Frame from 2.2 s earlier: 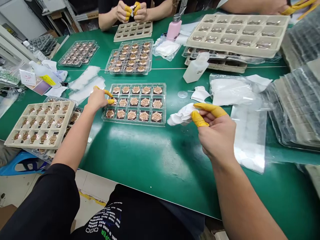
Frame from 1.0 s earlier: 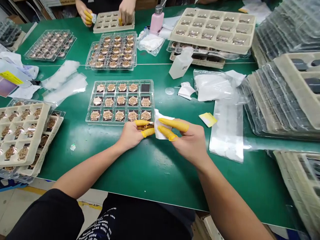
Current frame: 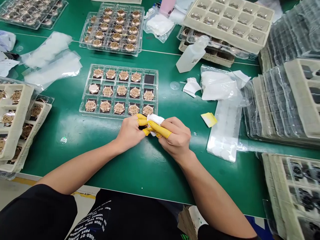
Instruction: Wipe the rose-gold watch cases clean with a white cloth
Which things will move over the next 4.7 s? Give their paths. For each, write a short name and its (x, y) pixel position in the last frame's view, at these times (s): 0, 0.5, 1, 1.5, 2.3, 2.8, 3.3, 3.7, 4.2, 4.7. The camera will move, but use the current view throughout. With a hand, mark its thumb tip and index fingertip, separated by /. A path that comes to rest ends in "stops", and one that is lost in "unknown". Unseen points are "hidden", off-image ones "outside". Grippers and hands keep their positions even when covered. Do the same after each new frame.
white cleaning cloth: (155, 122) (162, 124) (169, 132) (161, 121) (171, 128) (160, 118) (160, 127) (170, 120) (169, 114) (166, 117)
rose-gold watch case: (148, 126) (155, 121) (153, 123) (152, 127) (151, 122) (151, 123) (153, 122) (145, 106) (149, 76) (150, 78)
left hand: (149, 129)/(154, 130) (151, 124)/(156, 118) (151, 122)/(155, 119) (155, 130)/(157, 128) (149, 124)/(155, 119) (154, 127)/(157, 123) (158, 124)/(156, 119) (148, 107)/(143, 96) (150, 71)/(143, 68) (139, 78)/(134, 69)
right hand: (161, 128)/(148, 127) (167, 124)/(158, 123) (165, 125)/(164, 134) (167, 128)/(155, 126) (169, 120)/(165, 128) (164, 128)/(155, 124) (162, 124)/(160, 125) (176, 112)/(172, 117) (174, 117)/(171, 113) (175, 117)/(172, 111)

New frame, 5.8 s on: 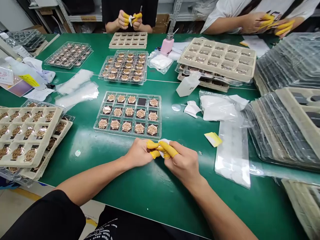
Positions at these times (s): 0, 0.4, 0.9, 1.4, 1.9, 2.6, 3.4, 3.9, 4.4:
white cleaning cloth: (164, 147) (186, 132) (165, 141) (163, 139) (171, 135) (161, 143) (173, 136) (179, 138) (162, 143)
rose-gold watch case: (157, 149) (155, 137) (155, 138) (158, 145) (156, 137) (153, 144) (152, 134) (156, 139) (155, 144)
left hand: (160, 153)/(165, 153) (162, 143)/(157, 137) (164, 145)/(156, 139) (167, 155)/(163, 147) (164, 145)/(159, 138) (156, 145)/(161, 143) (160, 140)/(153, 134) (160, 144)/(159, 138) (159, 149)/(161, 143)
right hand: (172, 150)/(163, 149) (190, 131)/(185, 131) (166, 138)/(165, 132) (166, 133)/(165, 137) (170, 143)/(167, 139) (164, 145)/(156, 145) (173, 142)/(172, 140) (176, 144)/(171, 138) (169, 145)/(161, 142)

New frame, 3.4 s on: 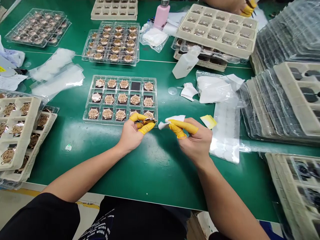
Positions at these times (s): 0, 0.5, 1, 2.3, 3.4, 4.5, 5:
white cleaning cloth: (171, 121) (178, 124) (159, 130) (162, 127) (169, 127) (169, 125) (178, 131)
rose-gold watch case: (149, 121) (153, 126) (152, 132) (154, 127) (159, 126) (137, 84) (137, 86)
left hand: (157, 127)/(150, 122) (157, 131)/(156, 125) (156, 136)/(159, 130) (159, 131)/(154, 126) (162, 131)/(152, 126) (132, 83)/(136, 81) (121, 90)/(120, 83)
right hand: (171, 128)/(171, 126) (175, 130)/(170, 124) (167, 132)/(158, 130) (166, 129)/(159, 126) (170, 120)/(167, 119) (174, 124)/(171, 118) (188, 126)/(185, 129)

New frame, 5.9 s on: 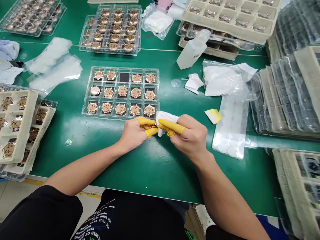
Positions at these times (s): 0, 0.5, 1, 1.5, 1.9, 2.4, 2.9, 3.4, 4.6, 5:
white cleaning cloth: (164, 121) (159, 122) (159, 129) (166, 120) (168, 118) (166, 127) (166, 124) (164, 126) (166, 124) (161, 129)
rose-gold watch case: (153, 126) (152, 126) (153, 126) (154, 124) (156, 121) (153, 117) (157, 125) (152, 117) (152, 117) (155, 121)
left hand: (157, 131)/(158, 126) (154, 130)/(157, 126) (151, 126)/(157, 123) (158, 128)/(159, 122) (156, 125)/(158, 119) (157, 122)/(153, 115) (153, 127)/(159, 123) (155, 121)/(152, 114) (159, 121)/(148, 114) (163, 128)/(152, 121)
right hand: (168, 126)/(161, 129) (166, 125)/(158, 124) (159, 125)/(161, 131) (168, 126)/(160, 124) (169, 124)/(162, 122) (167, 126)/(165, 127) (170, 128)/(161, 127) (165, 124)/(163, 126) (168, 119)/(166, 116) (162, 122)/(159, 120)

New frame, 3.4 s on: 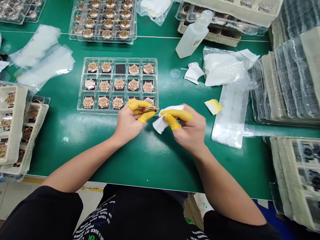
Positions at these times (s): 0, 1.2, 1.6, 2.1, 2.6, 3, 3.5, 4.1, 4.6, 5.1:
white cleaning cloth: (164, 119) (166, 116) (160, 122) (181, 102) (179, 119) (180, 118) (163, 120) (166, 115) (170, 110) (163, 115)
rose-gold watch case: (151, 109) (151, 109) (155, 114) (120, 64) (120, 69) stops
rose-gold watch case: (106, 67) (106, 67) (106, 67) (105, 67) (105, 68) (157, 117) (152, 119) (152, 122) (153, 114) (154, 118)
left hand: (154, 114)/(151, 107) (159, 114)/(147, 107) (163, 120)/(152, 114) (123, 68)/(118, 63) (115, 67)/(102, 60) (164, 122)/(158, 114) (155, 126)/(158, 123) (154, 126)/(156, 121) (154, 120)/(155, 114) (153, 121)/(156, 115)
right hand: (165, 116)/(162, 118) (168, 112)/(165, 108) (162, 115)/(159, 113) (181, 102)/(181, 98) (183, 108)/(181, 105) (176, 115)/(173, 108) (165, 121)/(158, 119) (171, 119)/(159, 117) (171, 116)/(165, 112) (167, 119)/(158, 115)

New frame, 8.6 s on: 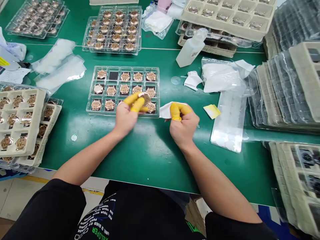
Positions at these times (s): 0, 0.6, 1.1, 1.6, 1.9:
white cleaning cloth: (167, 110) (169, 107) (160, 109) (166, 118) (162, 119)
rose-gold watch case: (145, 99) (113, 76) stops
rose-gold watch case: (102, 74) (102, 74) (129, 81) (156, 117) (156, 121)
left hand: (145, 99)/(144, 94) (108, 71)/(98, 66) (139, 83)/(131, 82) (162, 124)/(158, 117) (156, 125)/(160, 122)
right hand: (172, 107)/(167, 110) (176, 103)/(175, 97) (166, 107)/(166, 101) (165, 121)/(163, 115) (167, 121)/(157, 119)

